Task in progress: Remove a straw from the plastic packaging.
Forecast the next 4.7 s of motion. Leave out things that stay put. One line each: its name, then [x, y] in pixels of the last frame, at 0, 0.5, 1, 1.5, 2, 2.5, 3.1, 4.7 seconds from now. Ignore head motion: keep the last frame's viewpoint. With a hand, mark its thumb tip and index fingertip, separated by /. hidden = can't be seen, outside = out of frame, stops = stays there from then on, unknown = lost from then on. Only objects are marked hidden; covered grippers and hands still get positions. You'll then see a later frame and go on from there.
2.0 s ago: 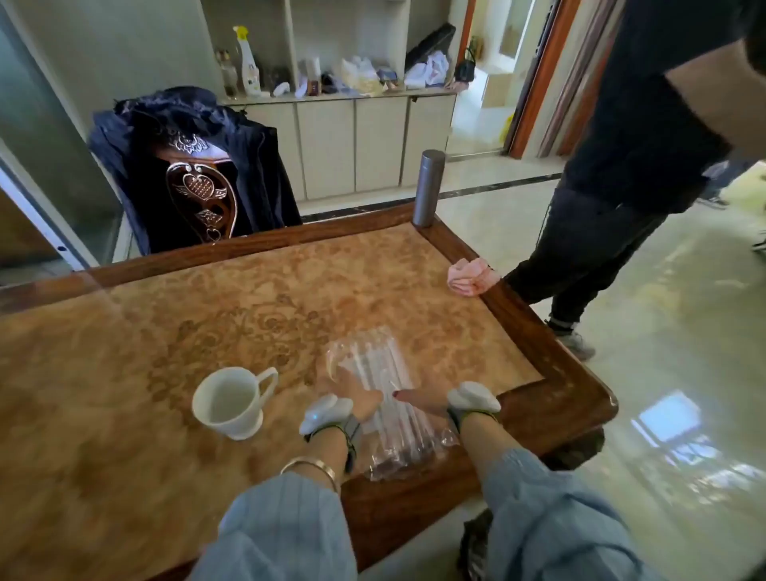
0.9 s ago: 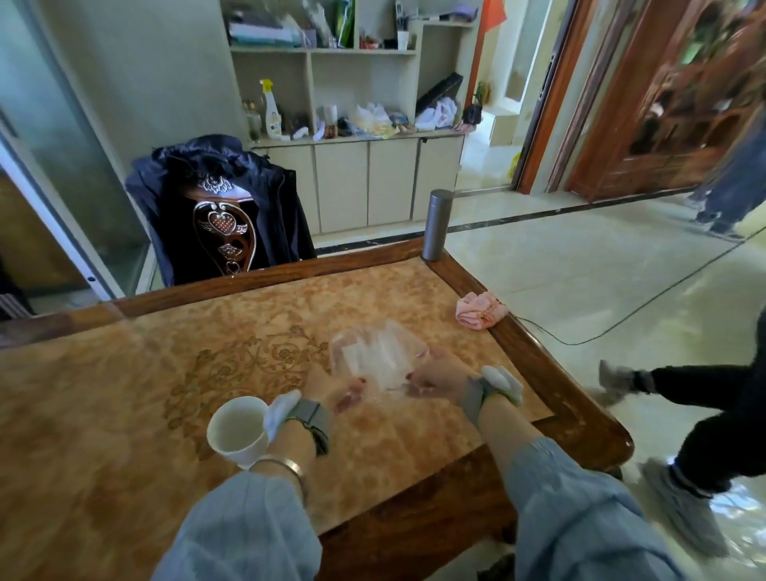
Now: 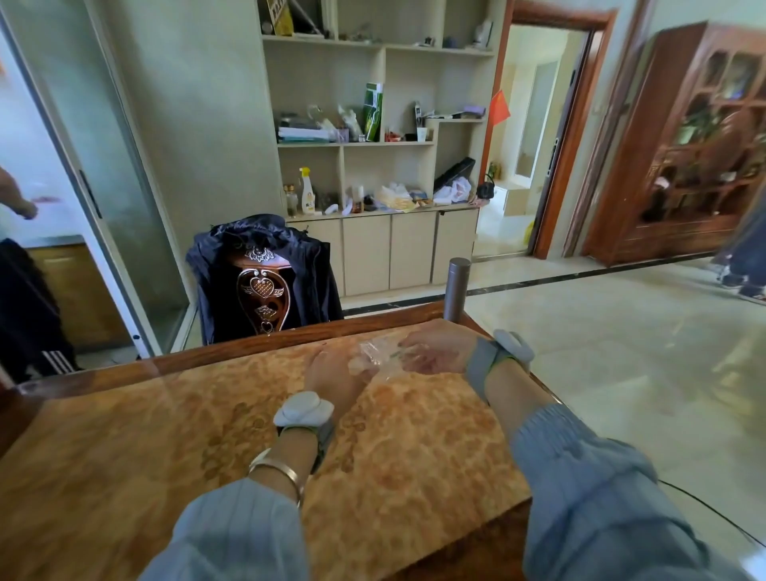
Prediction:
clear plastic bag of straws: [381, 357] [379, 363] [375, 387] [381, 393] [390, 395] [395, 394] [393, 423] [415, 458]
translucent drinking straw: hidden hidden hidden hidden hidden [397, 345] [402, 309] [407, 334]
clear straw wrapper: hidden hidden hidden hidden hidden [397, 345] [402, 309] [407, 334]
left hand: [384, 361]/[367, 352] [369, 352]/[360, 350] [376, 364]/[374, 361] [377, 371]/[374, 373] [383, 370]/[379, 366] [387, 371]/[379, 362] [391, 372]/[396, 369] [400, 495]/[409, 471]
right hand: [398, 348]/[400, 354] [397, 325]/[396, 328] [384, 356]/[390, 364] [380, 344]/[394, 345] [379, 335]/[403, 334] [390, 309]/[388, 309] [399, 244]/[387, 238] [394, 306]/[384, 303]

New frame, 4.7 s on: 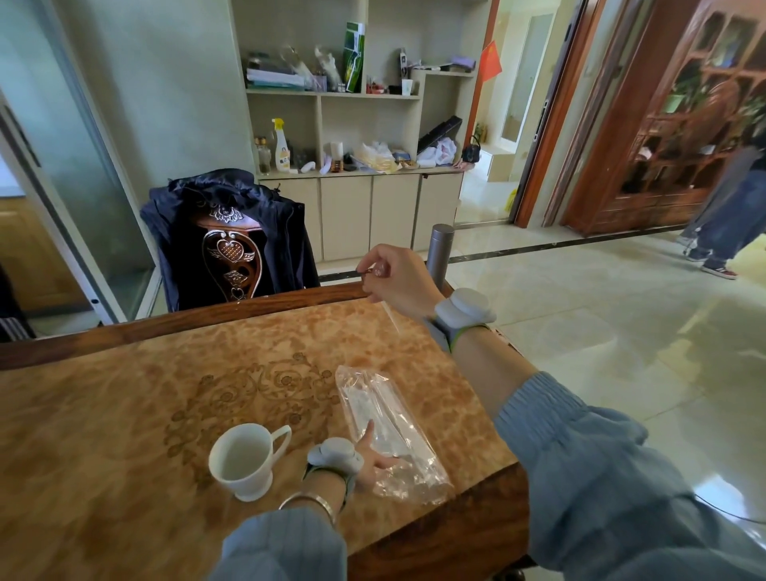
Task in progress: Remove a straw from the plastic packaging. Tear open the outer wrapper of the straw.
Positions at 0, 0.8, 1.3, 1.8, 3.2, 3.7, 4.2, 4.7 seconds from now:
translucent drinking straw: [385, 309] [360, 327] [310, 336] [290, 337] [253, 414] [252, 497] [230, 542] [224, 528]
clear straw wrapper: [385, 309] [360, 327] [310, 336] [290, 337] [249, 410] [249, 496] [226, 540] [220, 526]
left hand: [375, 472]/[384, 447] [339, 321]/[336, 295] [292, 295]/[304, 305] [235, 286]/[243, 280] [233, 389]/[250, 394] [194, 449]/[217, 459] [172, 500]/[198, 525] [148, 486]/[181, 486]
right hand: [372, 277]/[360, 274] [327, 285]/[314, 288] [290, 273]/[268, 268] [257, 295]/[260, 317] [244, 400]/[235, 407] [246, 488]/[241, 525] [233, 531]/[239, 569] [210, 512]/[207, 560]

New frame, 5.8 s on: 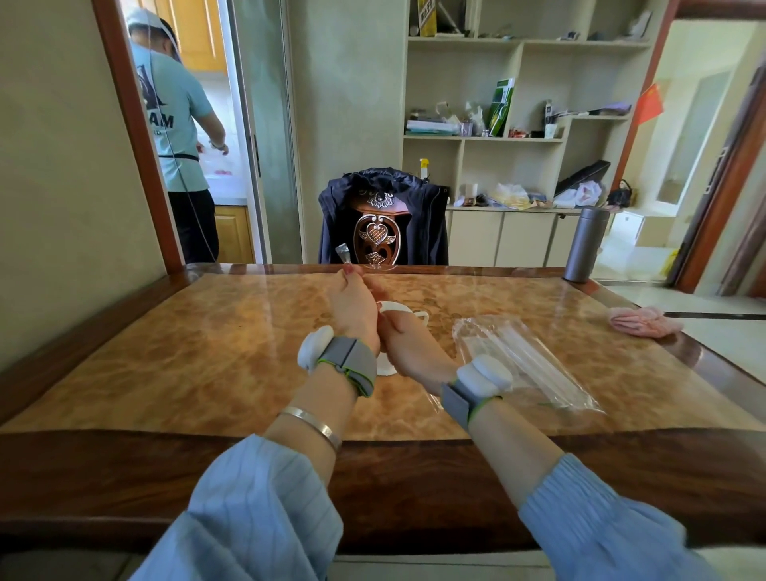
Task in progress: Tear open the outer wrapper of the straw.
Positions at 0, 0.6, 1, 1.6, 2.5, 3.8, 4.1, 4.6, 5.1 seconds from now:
translucent drinking straw: [390, 329] [395, 330] [405, 319] [410, 323] [403, 336] [404, 342] [408, 347] [403, 340] [404, 336]
clear straw wrapper: [388, 326] [393, 325] [402, 315] [408, 318] [401, 331] [402, 337] [406, 342] [400, 336] [401, 330]
left hand: [346, 266]/[370, 271] [359, 272]/[380, 279] [361, 282]/[384, 283] [371, 273]/[402, 281] [373, 287]/[397, 297] [377, 293]/[399, 306] [377, 294]/[399, 308] [364, 295]/[385, 310] [364, 273]/[387, 281]
right hand: [376, 310]/[385, 342] [381, 315]/[365, 321] [397, 312]/[391, 334] [392, 299]/[377, 314] [396, 309]/[384, 335] [390, 321]/[377, 340] [391, 318]/[383, 346] [389, 327]/[377, 354] [393, 315]/[387, 343]

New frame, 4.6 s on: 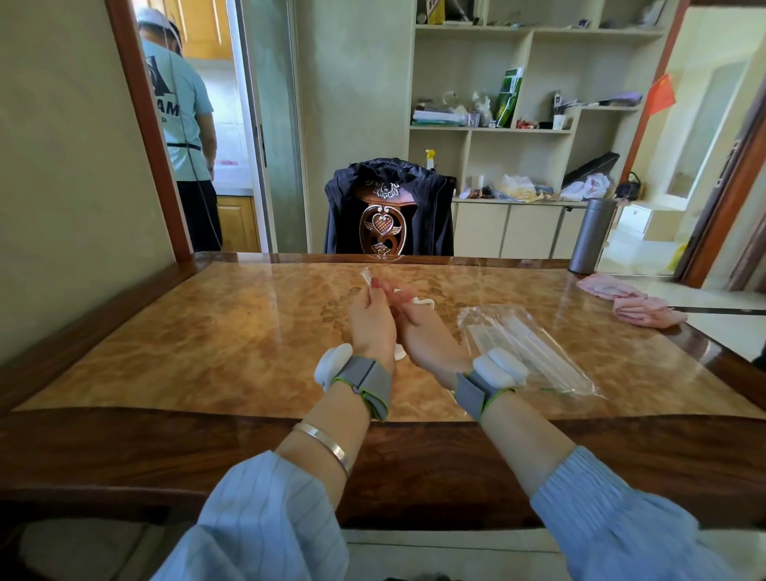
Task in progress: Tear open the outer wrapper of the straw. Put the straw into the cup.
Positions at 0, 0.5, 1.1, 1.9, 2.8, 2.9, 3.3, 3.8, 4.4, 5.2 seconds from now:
translucent drinking straw: [409, 323] [411, 320] [417, 332] [402, 317] [402, 269] [395, 250] [398, 259] [396, 269] [392, 278] [391, 283]
clear straw wrapper: [407, 320] [408, 314] [413, 328] [397, 311] [416, 250] [411, 210] [403, 209] [398, 213] [389, 206] [392, 202]
left hand: [372, 280]/[393, 295] [372, 258]/[394, 266] [391, 280]/[412, 289] [366, 261]/[375, 262] [379, 290]/[382, 293] [382, 285]/[379, 286] [399, 291]/[393, 289] [391, 306]/[399, 302] [397, 310]/[395, 300] [398, 305]/[392, 297]
right hand: [396, 312]/[384, 337] [400, 300]/[394, 326] [401, 300]/[386, 319] [399, 303]/[395, 335] [429, 237]/[412, 234] [432, 214]/[408, 177] [391, 211]/[402, 214] [395, 197]/[387, 211] [387, 215]/[383, 221] [385, 235]/[388, 245]

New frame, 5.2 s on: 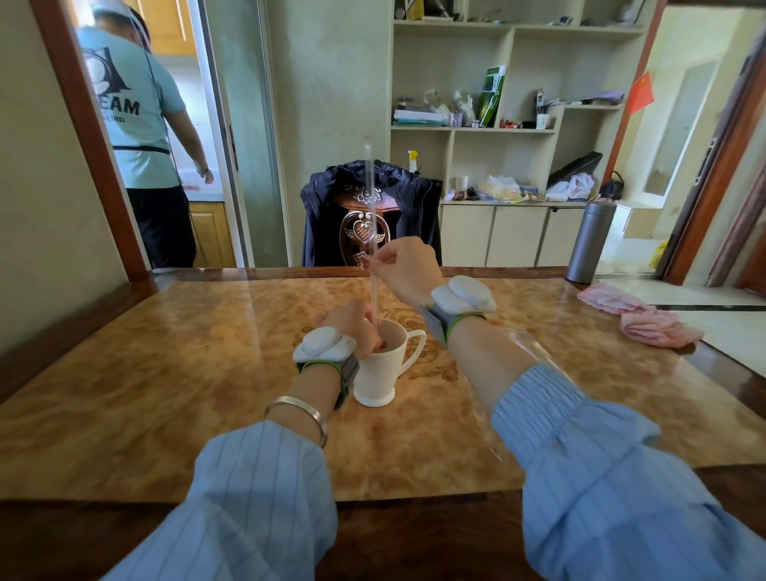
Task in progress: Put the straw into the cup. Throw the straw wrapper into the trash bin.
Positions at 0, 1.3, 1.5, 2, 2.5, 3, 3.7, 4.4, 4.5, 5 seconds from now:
translucent drinking straw: [375, 305] [375, 313] [369, 308] [357, 311] [345, 314] [332, 317] stops
clear straw wrapper: [372, 216] [383, 197] [371, 177] [366, 180] [426, 214] [469, 248] [675, 382] outside outside outside
left hand: [382, 338]/[375, 326] [383, 342]/[380, 329] [385, 334]/[374, 315] [385, 301]/[314, 256] [418, 237]/[423, 249] [499, 256]/[488, 260] [654, 374]/[676, 382] outside outside outside
right hand: [364, 257]/[368, 268] [377, 207]/[368, 228] [390, 215]/[379, 241] [423, 244]/[406, 261] [471, 278]/[461, 302] [547, 343]/[525, 344] outside outside outside outside

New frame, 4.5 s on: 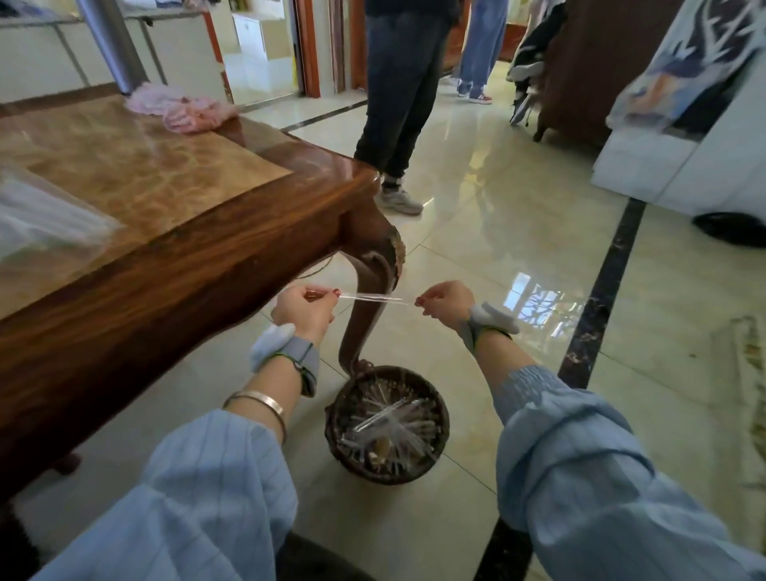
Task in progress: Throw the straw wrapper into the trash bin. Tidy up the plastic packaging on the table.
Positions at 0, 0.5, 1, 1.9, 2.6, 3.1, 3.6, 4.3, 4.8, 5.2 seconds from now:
clear plastic bag of straws: [42, 222] [42, 222] [42, 222] [42, 222] [42, 222] [42, 222] [42, 222] outside outside outside
clear straw wrapper: [361, 297] [386, 374] [383, 410] [378, 414] [383, 414] [383, 414] [383, 414] hidden hidden hidden
left hand: [338, 290]/[336, 292] [353, 374]/[350, 386] [332, 412]/[313, 410] [332, 407]/[322, 401] [334, 397]/[327, 393] [337, 366]/[334, 366] [281, 264]/[295, 268] [27, 221]/outside outside outside
right hand: [419, 300]/[417, 305] [431, 363]/[427, 367] [428, 391]/[428, 392] [406, 389]/[409, 375] [409, 377]/[411, 381] [379, 356]/[386, 363] [327, 249]/[327, 266] [38, 210]/[100, 234] [15, 199]/[10, 186] outside

